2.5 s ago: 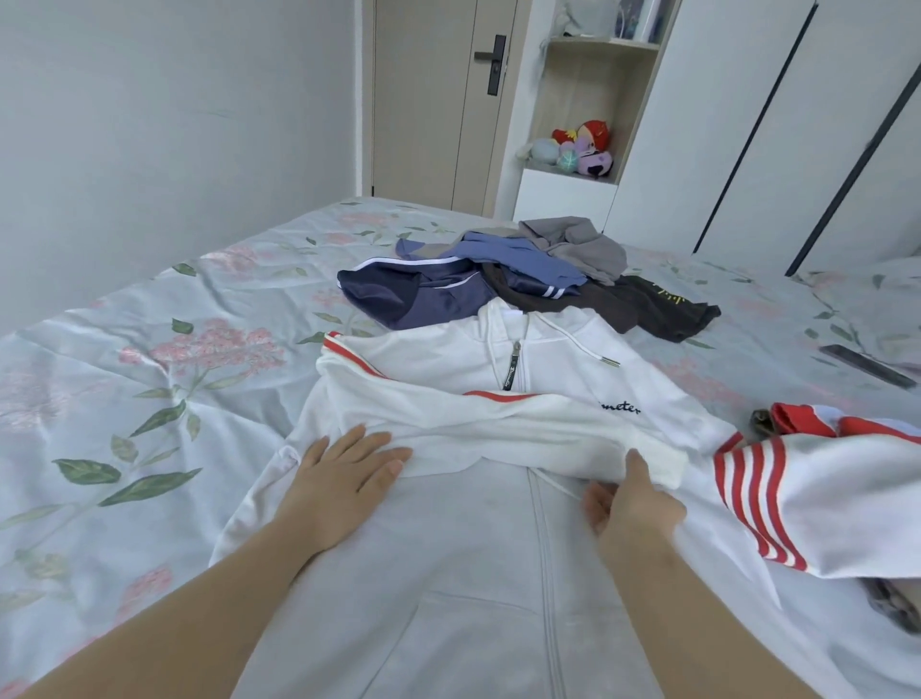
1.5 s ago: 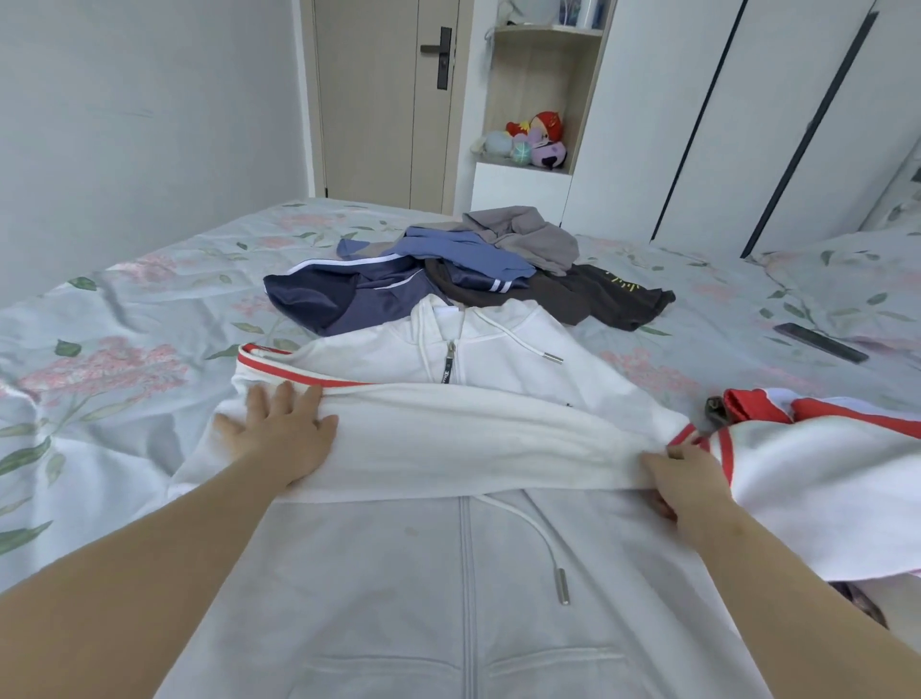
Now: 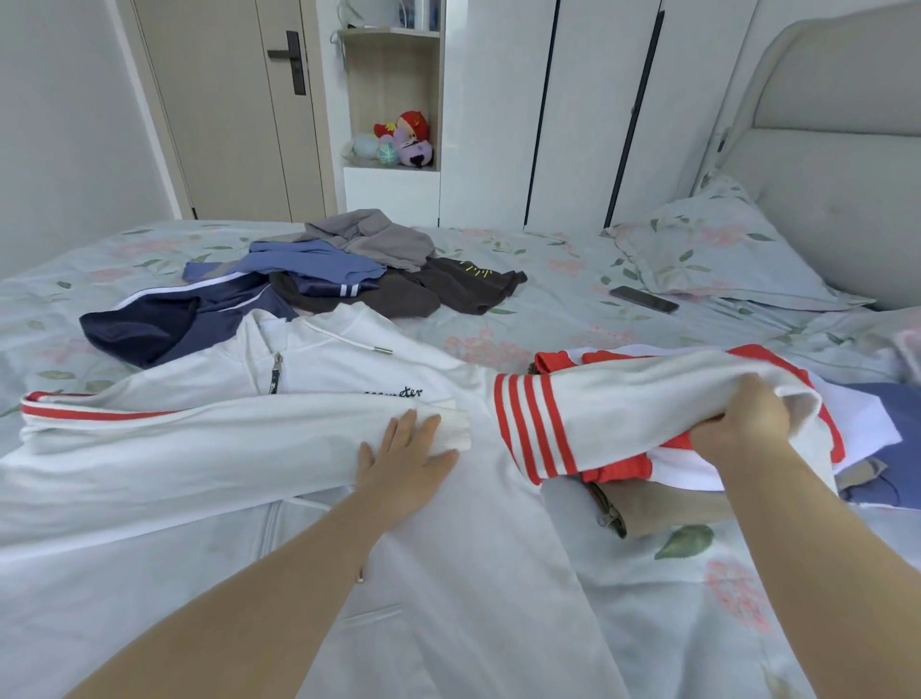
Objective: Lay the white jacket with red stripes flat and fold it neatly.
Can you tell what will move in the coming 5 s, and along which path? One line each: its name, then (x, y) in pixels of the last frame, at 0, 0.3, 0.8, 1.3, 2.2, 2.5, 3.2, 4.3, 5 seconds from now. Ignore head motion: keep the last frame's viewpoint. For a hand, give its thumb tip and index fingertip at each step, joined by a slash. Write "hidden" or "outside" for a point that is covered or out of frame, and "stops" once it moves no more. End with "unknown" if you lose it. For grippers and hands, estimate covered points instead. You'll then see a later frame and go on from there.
white jacket with red stripes: (295, 497) (271, 498) (280, 518) (270, 525) (297, 522) (299, 527) (323, 517) (283, 519) (262, 529)
left hand: (447, 441)/(432, 406) (179, 371)/(232, 362) (169, 442)/(158, 447) (20, 463)/outside (228, 477)/(220, 440) (229, 478)/(222, 439) (232, 461)/(236, 433) (114, 430)/(150, 411) (4, 423)/(91, 401)
right hand: (709, 366)/(706, 366) (375, 358)/(385, 353) (303, 513)/(306, 478) (366, 473)/(370, 458) (460, 369)/(443, 374) (465, 369)/(444, 377) (343, 311)/(378, 295) (333, 308)/(314, 295) (257, 364)/(239, 336)

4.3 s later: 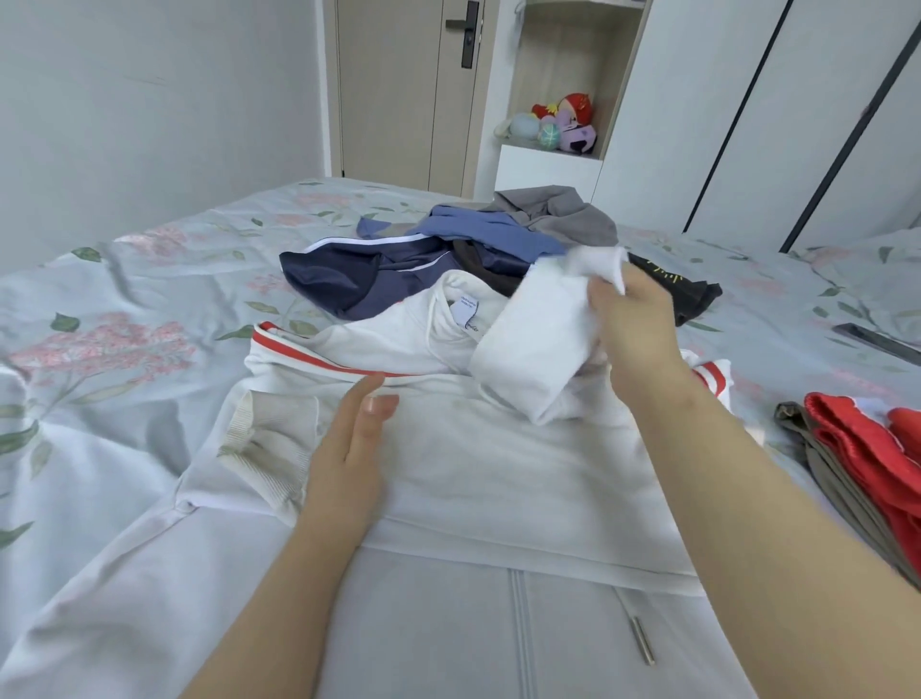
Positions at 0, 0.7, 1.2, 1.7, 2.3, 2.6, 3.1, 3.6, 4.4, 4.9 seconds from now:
white jacket with red stripes: (497, 526) (497, 540) (491, 554) (505, 574) (508, 602) (511, 576) (505, 585) (501, 589) (498, 576) (495, 572)
left hand: (369, 387)/(392, 370) (264, 352)/(331, 345) (335, 392)/(349, 410) (369, 431)/(389, 415) (426, 465)/(429, 505) (433, 390)/(447, 377) (393, 410)/(402, 401) (398, 420)/(397, 389) (382, 368)/(379, 382) (429, 387)/(398, 391)
right hand: (595, 289)/(577, 269) (513, 340)/(496, 303) (561, 491)/(590, 512) (672, 395)/(672, 396) (667, 451)/(648, 502) (686, 428)/(676, 390) (677, 449)/(674, 414) (638, 454)/(629, 431) (629, 354)/(651, 376) (601, 365)/(609, 365)

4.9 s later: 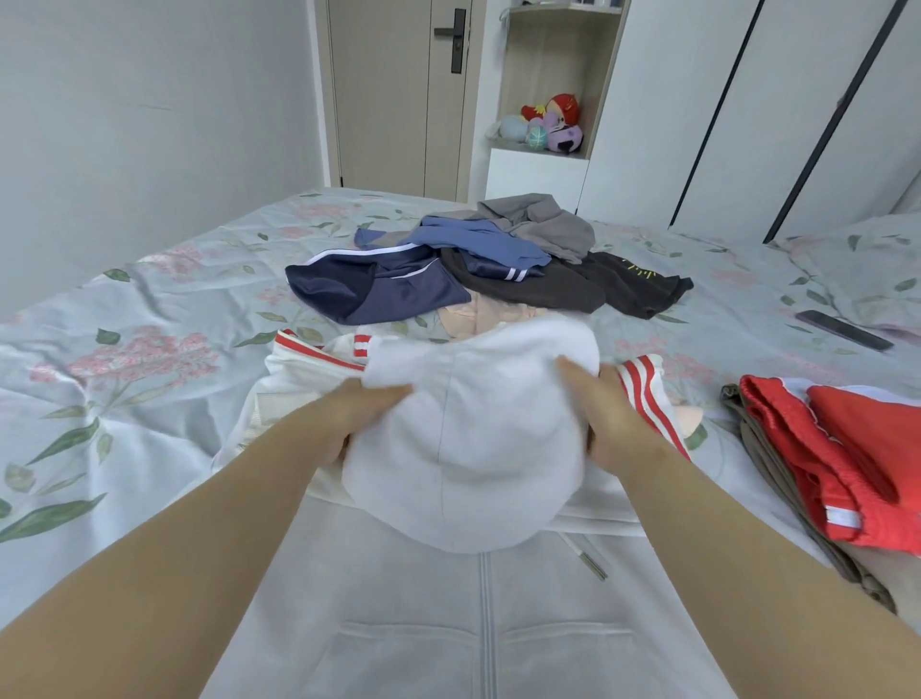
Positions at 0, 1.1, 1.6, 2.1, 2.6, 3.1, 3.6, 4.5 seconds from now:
white jacket with red stripes: (478, 536) (480, 537) (478, 544) (474, 556) (474, 556) (474, 556) (474, 556) (478, 568)
left hand: (413, 380)/(389, 385) (395, 385)/(396, 370) (381, 385)/(344, 349) (440, 549)/(443, 486) outside outside outside outside
right hand: (554, 358)/(565, 357) (576, 428)/(575, 405) (587, 427)/(612, 376) (534, 573)/(545, 505) outside outside outside outside

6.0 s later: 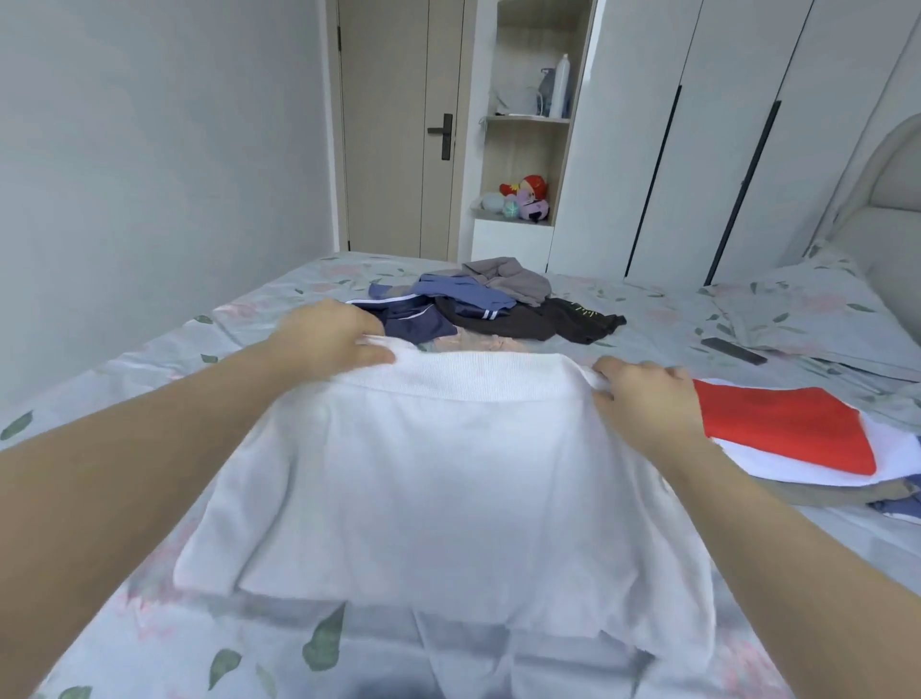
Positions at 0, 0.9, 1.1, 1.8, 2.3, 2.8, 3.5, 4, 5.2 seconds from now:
white jacket with red stripes: (460, 490) (462, 517) (448, 519) (438, 522) (457, 494) (446, 490) (447, 491) (447, 491) (446, 502)
left hand: (386, 346)/(369, 349) (411, 457)/(407, 436) (352, 435)/(356, 416) (311, 401)/(299, 407) (320, 370)/(303, 362) (280, 461)/(251, 468) (266, 484)/(249, 454) (420, 514)/(435, 485) (490, 426)/(470, 394)
right hand: (602, 381)/(597, 369) (636, 486)/(643, 456) (544, 455)/(552, 433) (595, 453)/(636, 453) (625, 420)/(635, 421) (637, 518)/(656, 525) (590, 530)/(605, 492) (473, 533)/(472, 494) unknown

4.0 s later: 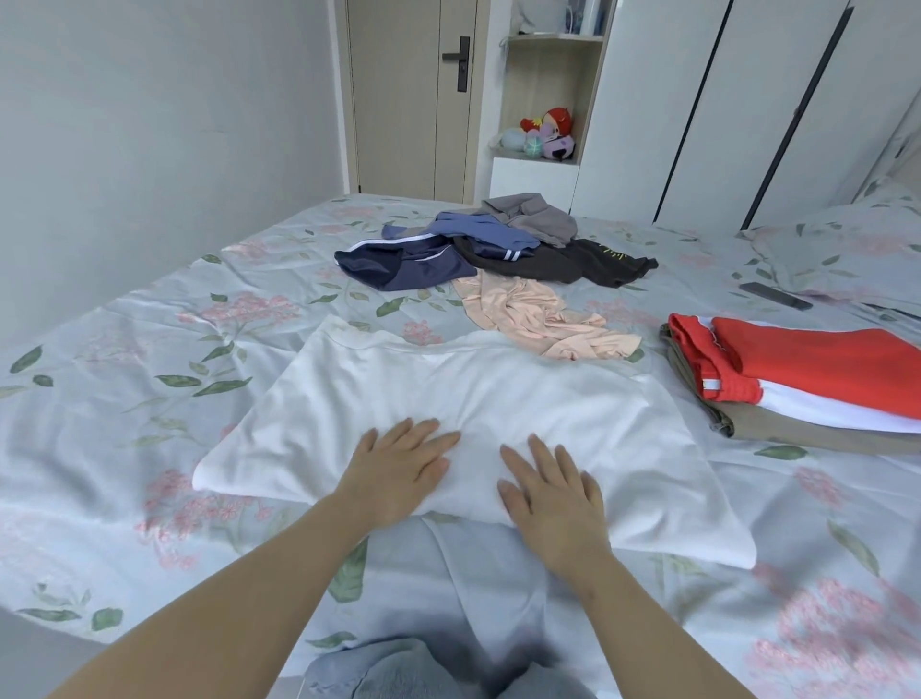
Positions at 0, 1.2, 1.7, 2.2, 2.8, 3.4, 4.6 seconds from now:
white jacket with red stripes: (475, 429) (469, 444) (471, 457) (484, 444) (560, 420) (559, 443) (526, 485)
left hand: (445, 453)/(459, 423) (516, 365)/(494, 334) (509, 382)/(478, 362) (489, 343)/(482, 342) (437, 284)/(444, 203) (473, 227)/(447, 210) (507, 411)/(507, 371)

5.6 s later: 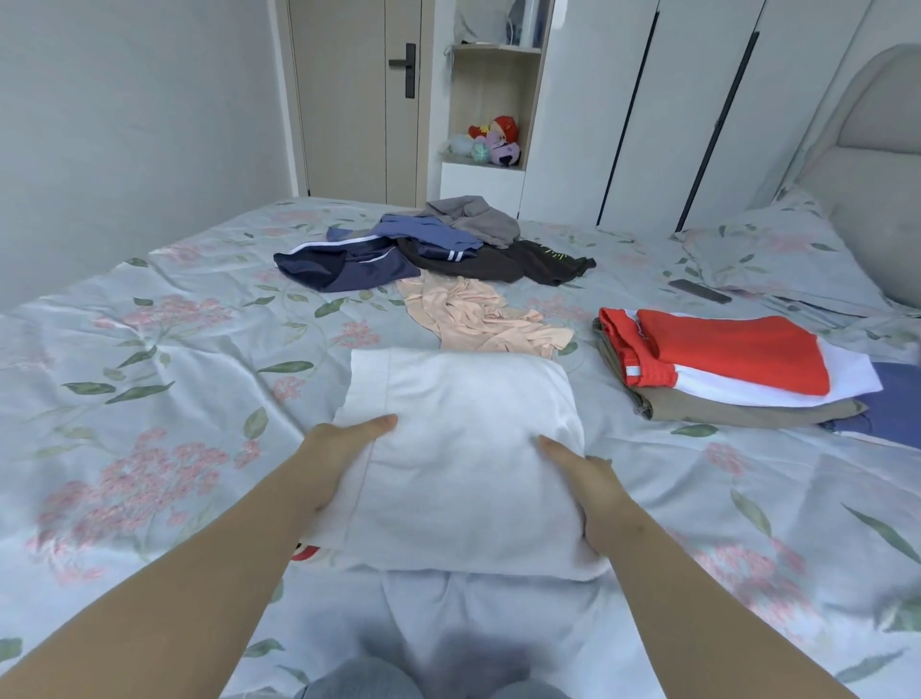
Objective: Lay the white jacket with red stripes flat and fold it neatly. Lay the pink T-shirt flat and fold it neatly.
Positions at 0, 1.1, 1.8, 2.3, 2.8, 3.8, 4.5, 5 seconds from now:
white jacket with red stripes: (460, 461) (682, 351) (740, 341) (754, 341) stops
pink T-shirt: (478, 319) (478, 319) (478, 319) (478, 319) (478, 319) (505, 371) (516, 417) (511, 415)
left hand: (398, 417)/(368, 436) (597, 281)/(622, 298) (667, 323)/(656, 300) (693, 344)/(692, 328) (521, 360)/(507, 345) (465, 444)/(467, 451) (540, 553)/(555, 500) (495, 482)/(499, 499)
right hand: (533, 437)/(563, 455) (768, 333)/(750, 329) (814, 347)/(848, 336) (741, 344)/(743, 330) (602, 357)/(592, 338) (564, 482)/(568, 492) (576, 550)/(586, 571) (548, 574)/(552, 534)

